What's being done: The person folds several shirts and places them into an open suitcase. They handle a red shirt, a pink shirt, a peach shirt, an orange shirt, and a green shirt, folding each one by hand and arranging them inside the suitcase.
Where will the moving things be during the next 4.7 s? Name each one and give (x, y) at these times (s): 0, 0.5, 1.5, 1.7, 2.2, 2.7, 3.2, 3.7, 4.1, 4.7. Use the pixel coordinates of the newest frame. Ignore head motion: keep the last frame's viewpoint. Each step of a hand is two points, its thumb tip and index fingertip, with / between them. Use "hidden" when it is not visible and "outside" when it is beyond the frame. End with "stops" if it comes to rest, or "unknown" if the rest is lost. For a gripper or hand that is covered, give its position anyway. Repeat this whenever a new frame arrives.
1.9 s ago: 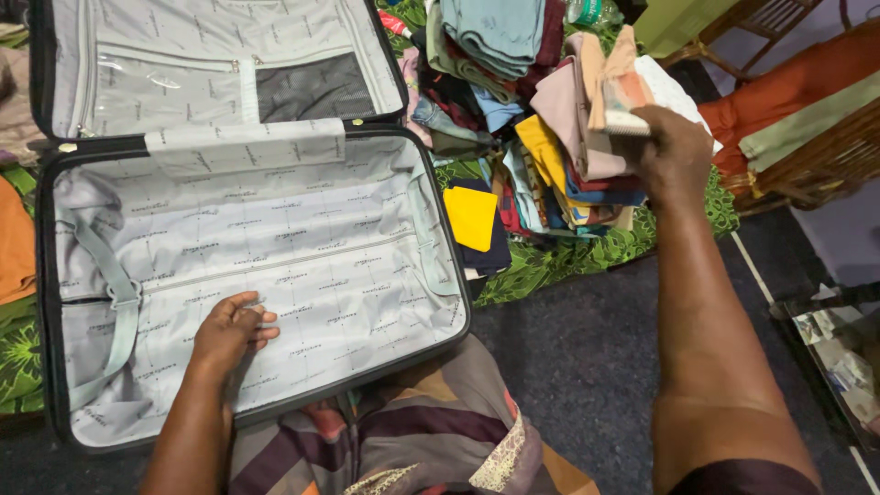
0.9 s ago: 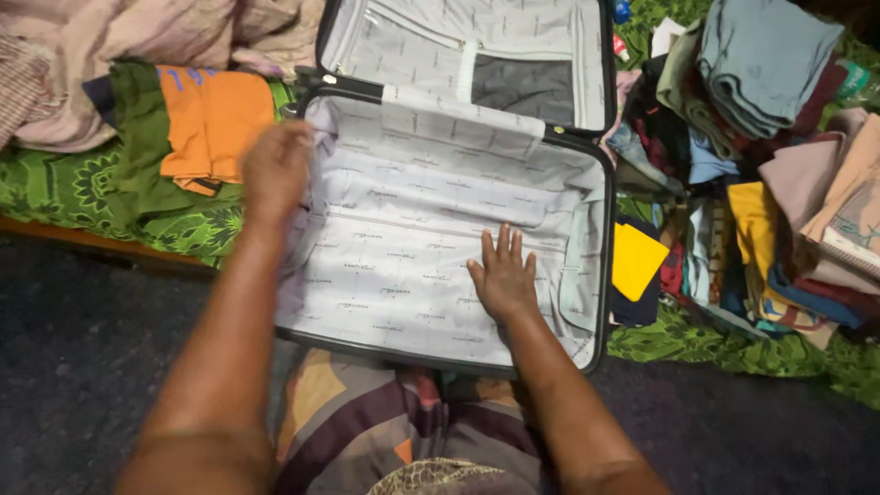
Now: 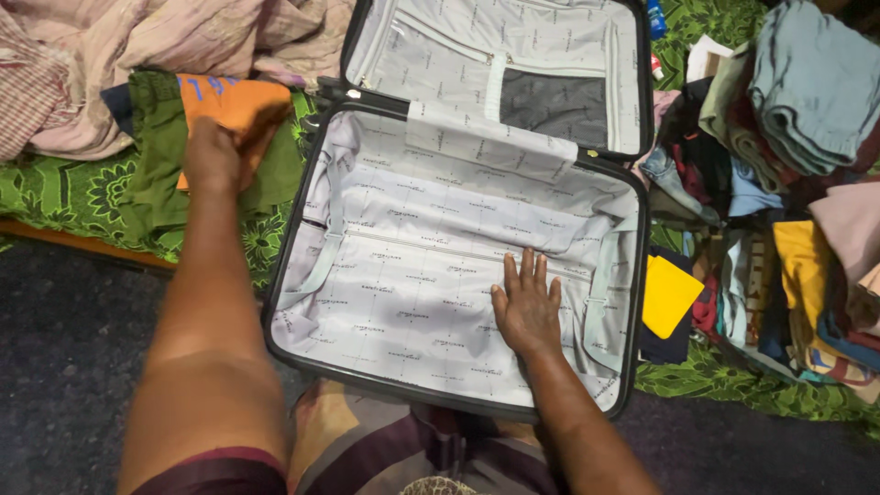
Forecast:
orange soccer-print shirt: (236, 121) (241, 122) (258, 95) (343, 78) (517, 250) (503, 259) (500, 256) (493, 254) (502, 258) (495, 271)
left hand: (223, 129)/(226, 133) (255, 154)/(244, 144) (264, 121)/(239, 109) (364, 132)/(358, 113) (479, 229)/(497, 210) (435, 277)/(447, 263) (448, 265)/(433, 236) (438, 256)/(433, 236) (448, 267)/(453, 245) (468, 220)/(476, 186)
right hand: (495, 289)/(511, 255) (497, 289)/(512, 255) (496, 289)/(510, 255) (495, 285)/(509, 251) (519, 269)/(525, 253) (560, 259)/(564, 249) (531, 274)/(556, 243) (511, 281)/(530, 248) (472, 289)/(494, 242) (393, 462)/(380, 436)

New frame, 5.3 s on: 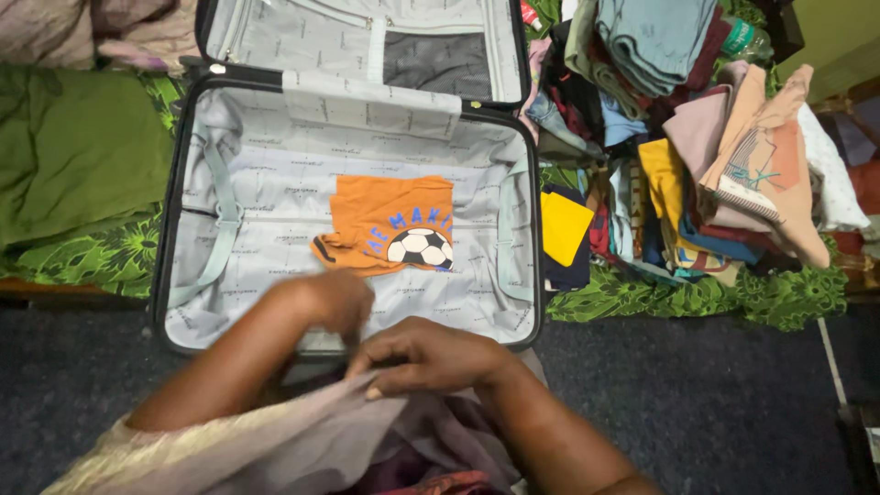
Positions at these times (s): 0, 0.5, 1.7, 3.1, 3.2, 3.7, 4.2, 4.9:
orange soccer-print shirt: (390, 224) (390, 224) (390, 224) (410, 229) (414, 228) (447, 225) (428, 209) (401, 213)
left hand: (342, 335)/(339, 326) (301, 425)/(302, 406) (378, 301)/(372, 279) (361, 208)/(361, 200) (354, 210)/(345, 203) (381, 215)/(355, 213) (324, 186)/(307, 152) (360, 222)/(356, 185)
right hand: (370, 402)/(351, 387) (444, 281)/(437, 262) (464, 282)/(460, 268) (426, 233)/(428, 224) (453, 223)/(453, 222) (527, 201)/(527, 190) (537, 199)/(536, 189) (483, 225)/(490, 207)

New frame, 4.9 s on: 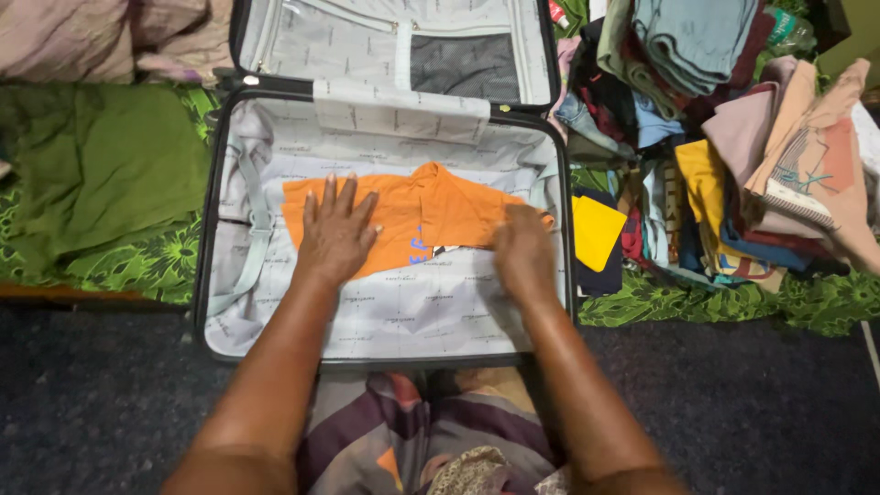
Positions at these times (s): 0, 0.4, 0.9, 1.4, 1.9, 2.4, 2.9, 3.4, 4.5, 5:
left hand: (373, 224)/(368, 188) (374, 214)/(365, 188) (367, 209)/(358, 184) (388, 197)/(376, 174) (357, 300)/(339, 237) (345, 330)/(330, 245) (367, 237)/(334, 197) (369, 242)/(334, 196) stops
right hand: (499, 226)/(506, 207) (446, 227)/(448, 196) (443, 225)/(445, 196) (442, 228)/(445, 198) (437, 222)/(439, 193) (386, 280)/(389, 237) (382, 294)/(381, 265) (407, 268)/(419, 238) (448, 228)/(478, 198) (447, 197)/(479, 173)

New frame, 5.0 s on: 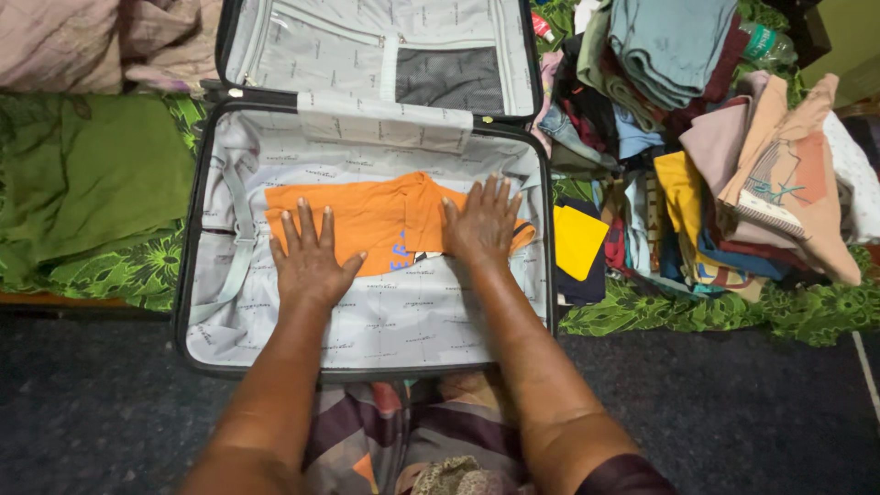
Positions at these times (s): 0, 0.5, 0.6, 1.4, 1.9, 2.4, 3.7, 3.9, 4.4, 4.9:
orange soccer-print shirt: (392, 223) (392, 223) (392, 223) (392, 223) (392, 223) (392, 223) (437, 232) (434, 236) (383, 244) (382, 243)
left hand: (363, 255)/(327, 208) (365, 256)/(328, 209) (365, 258)/(329, 209) (399, 237)/(385, 202) (348, 222)/(338, 183) (327, 249)/(292, 209) (308, 240)/(289, 211) (311, 242)/(294, 214) (319, 241)/(284, 204) (323, 241)/(311, 220)
right hand: (439, 206)/(471, 182) (405, 221)/(431, 187) (367, 255)/(378, 211) (433, 236)/(451, 198) (433, 235)/(452, 196) (444, 234)/(463, 192) (555, 204)/(556, 192) (549, 206)/(551, 186) (412, 218)/(404, 194) (415, 209)/(417, 187)

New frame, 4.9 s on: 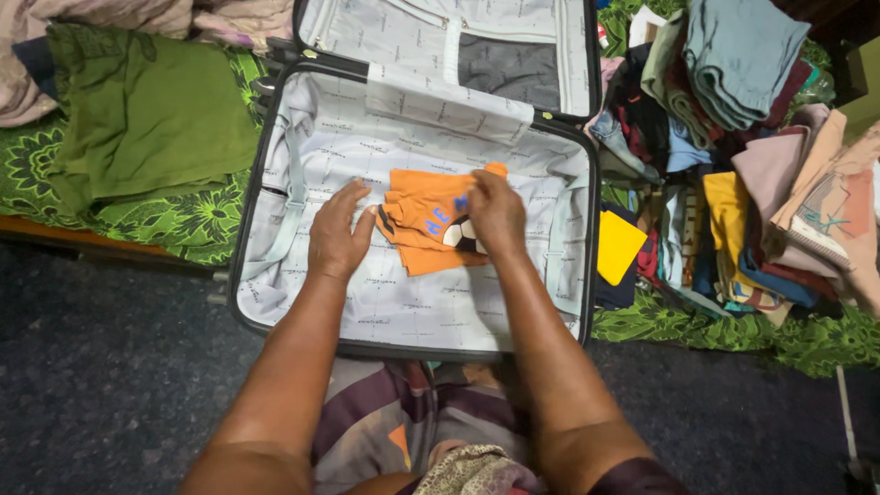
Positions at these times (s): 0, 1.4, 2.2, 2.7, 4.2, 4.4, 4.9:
orange soccer-print shirt: (440, 220) (473, 227) stops
left hand: (374, 211)/(366, 189) (428, 249)/(430, 210) (420, 257)/(428, 212) (418, 259)/(426, 213) (483, 261)/(473, 212) (489, 255)/(462, 205) (454, 233)/(423, 192)
right hand: (467, 192)/(471, 171) (489, 229)/(489, 221) (487, 237)/(478, 229) (467, 231)/(469, 205) (452, 234)/(471, 196) (456, 236)/(470, 199) (458, 231)/(472, 197)

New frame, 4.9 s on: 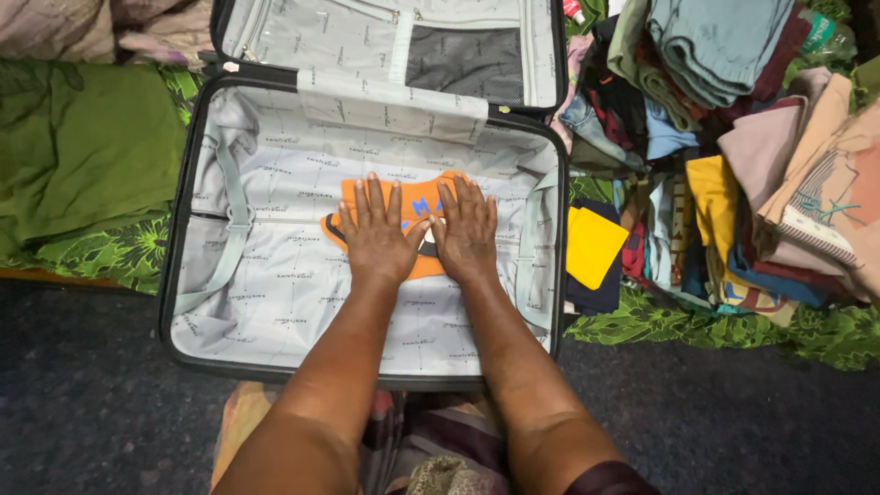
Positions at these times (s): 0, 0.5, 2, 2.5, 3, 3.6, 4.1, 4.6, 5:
orange soccer-print shirt: (408, 224) (408, 224) (342, 256) (409, 310) (430, 230) (446, 233) stops
left hand: (429, 223)/(393, 183) (415, 227)/(361, 182) (348, 240)/(355, 197) (357, 283)/(409, 237) (367, 201)/(362, 163) (391, 224)/(372, 220) (397, 231)/(380, 238) stops
right hand: (432, 220)/(443, 184) (434, 218)/(446, 182) (386, 279)/(383, 245) (510, 228)/(441, 222) (486, 232)/(484, 209) (404, 244)/(408, 207) (404, 204)/(405, 178) (462, 202)/(479, 169) (396, 222)/(398, 185)

